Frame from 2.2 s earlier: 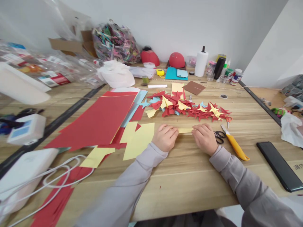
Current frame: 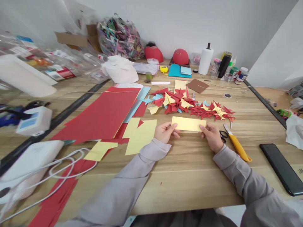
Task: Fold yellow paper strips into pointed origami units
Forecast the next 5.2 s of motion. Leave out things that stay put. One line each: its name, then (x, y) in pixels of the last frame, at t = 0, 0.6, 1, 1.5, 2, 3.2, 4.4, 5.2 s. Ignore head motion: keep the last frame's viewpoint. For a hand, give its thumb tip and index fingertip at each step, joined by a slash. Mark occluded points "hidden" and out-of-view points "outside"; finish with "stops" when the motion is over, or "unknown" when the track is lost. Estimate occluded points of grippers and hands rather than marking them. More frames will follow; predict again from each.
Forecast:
folded yellow paper sheet: (188, 124) (187, 129) (188, 129) (190, 131) (187, 126) (187, 133) (189, 132) (187, 128)
left hand: (179, 124)/(178, 125) (187, 136)/(190, 136) (187, 137)/(189, 136) (188, 136)/(189, 135) (175, 127)/(178, 126) (185, 135)/(186, 136) (189, 138)/(186, 139) (174, 129)/(174, 131)
right hand: (200, 125)/(200, 129) (195, 130)/(195, 128) (193, 135)/(191, 134) (192, 136)/(190, 137) (198, 133)/(196, 134) (192, 137)/(189, 136) (191, 137)/(188, 138) (201, 130)/(197, 131)

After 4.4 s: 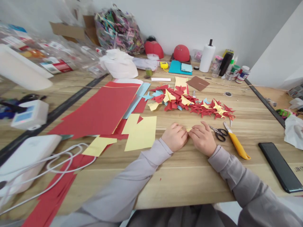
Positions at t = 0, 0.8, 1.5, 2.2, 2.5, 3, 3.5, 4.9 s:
folded yellow paper sheet: (188, 129) (187, 125) (188, 132) (188, 129) (185, 126) (187, 128) (188, 121) (190, 133)
left hand: (188, 135)/(186, 136) (174, 127)/(174, 128) (187, 134)/(185, 136) (183, 132)/(183, 134) (179, 129)/(179, 132) (180, 129)/(180, 131) (170, 121)/(171, 121) (195, 141)/(194, 133)
right hand: (191, 134)/(188, 135) (201, 128)/(197, 129) (192, 135)/(188, 135) (194, 133)/(191, 133) (201, 127)/(198, 129) (197, 131)/(192, 132) (202, 125)/(199, 126) (195, 131)/(197, 131)

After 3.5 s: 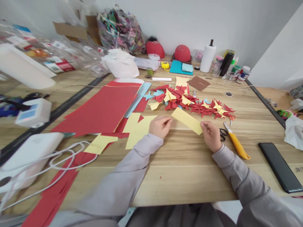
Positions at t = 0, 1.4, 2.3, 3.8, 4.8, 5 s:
folded yellow paper sheet: (188, 120) (191, 133) (188, 133) (188, 137) stops
left hand: (171, 120)/(172, 120) (195, 140)/(194, 133) (179, 120)/(182, 114) (181, 122)/(183, 121) stops
right hand: (202, 125)/(200, 125) (195, 131)/(197, 130) (196, 129)/(193, 123) (193, 126)/(189, 123) (191, 130)/(186, 129) (190, 130)/(185, 129)

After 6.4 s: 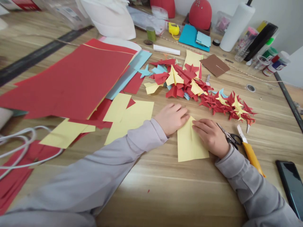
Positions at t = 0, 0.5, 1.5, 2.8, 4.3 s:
left hand: (188, 118)/(188, 116) (187, 117)/(188, 115) (188, 121)/(191, 119) (188, 127)/(192, 122) (190, 127)/(191, 123)
right hand: (197, 132)/(191, 128) (196, 132)/(190, 129) (197, 132)/(191, 129) (198, 130)/(192, 129) (200, 136)/(201, 140)

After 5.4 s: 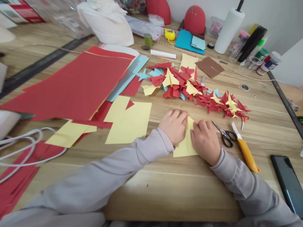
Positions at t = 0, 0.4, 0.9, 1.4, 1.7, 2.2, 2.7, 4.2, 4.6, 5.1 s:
left hand: (186, 125)/(189, 116) (190, 128)/(190, 125) (190, 127)/(188, 125) (190, 127)/(188, 126) (189, 128)/(189, 126) (191, 129)/(193, 125) (189, 127)/(192, 120) (185, 127)/(190, 127) (185, 126)/(190, 125) (183, 128)/(188, 127)
right hand: (192, 131)/(194, 128) (193, 131)/(193, 129) (194, 127)/(191, 119) (193, 127)/(192, 121) (198, 136)/(198, 136) (193, 129)/(192, 131) (192, 132)/(191, 134) (189, 132)/(188, 122) (189, 131)/(190, 117) (189, 131)/(189, 117)

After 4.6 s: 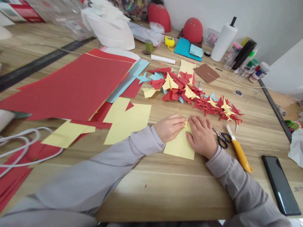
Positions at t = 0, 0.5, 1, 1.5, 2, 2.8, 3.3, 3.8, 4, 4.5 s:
right hand: (187, 133)/(188, 119) (187, 133)/(187, 119) (186, 130)/(187, 117) (190, 124)/(189, 115) (189, 124)/(186, 118) (189, 124)/(186, 117) (190, 123)/(192, 109) (189, 124)/(187, 118) stops

